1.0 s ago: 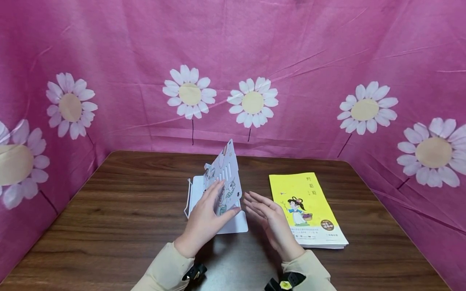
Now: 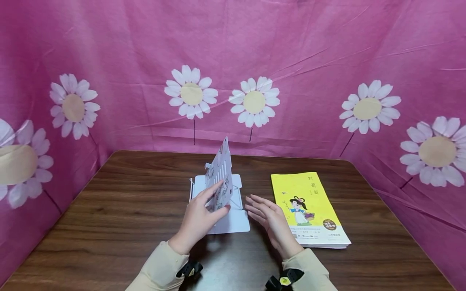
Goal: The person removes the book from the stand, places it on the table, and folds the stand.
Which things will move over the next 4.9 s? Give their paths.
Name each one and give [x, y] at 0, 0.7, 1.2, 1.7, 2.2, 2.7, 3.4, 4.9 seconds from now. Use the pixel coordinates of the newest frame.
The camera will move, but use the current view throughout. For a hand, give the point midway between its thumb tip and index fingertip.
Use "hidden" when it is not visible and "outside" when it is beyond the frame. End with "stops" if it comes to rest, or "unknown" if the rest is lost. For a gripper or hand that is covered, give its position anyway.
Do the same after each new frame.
white folding book stand with unicorn print: [220, 190] [215, 193] [210, 192] stops
left hand: [230, 194] [217, 193] [211, 193] stops
right hand: [257, 200] [253, 199] [246, 198] [239, 200] [238, 202] [237, 204] [233, 207] [234, 212]

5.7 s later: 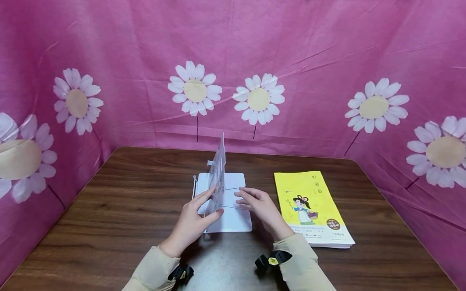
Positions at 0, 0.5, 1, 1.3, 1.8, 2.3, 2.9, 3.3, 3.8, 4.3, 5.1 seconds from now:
white folding book stand with unicorn print: [218, 190] [223, 188] [228, 186] [231, 187] [234, 188] [236, 190] [236, 192] [236, 194] [236, 195] [236, 198] [235, 199]
left hand: [223, 200] [229, 201] [234, 204] [236, 205] [239, 208] [242, 210] [244, 215] [242, 213] [232, 202] [224, 194] [205, 182]
right hand: [243, 192] [248, 186] [252, 183] [257, 181] [261, 179] [263, 180] [267, 184] [270, 187] [270, 192] [270, 196] [270, 200]

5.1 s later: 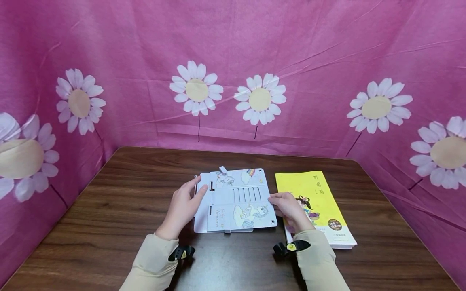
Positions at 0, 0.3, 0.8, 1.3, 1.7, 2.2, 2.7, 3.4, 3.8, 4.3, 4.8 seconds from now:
left hand: [206, 182] [200, 182] [197, 187] [198, 189] [199, 189] [201, 190] [204, 190] [209, 193] [211, 195] [212, 198] [210, 199]

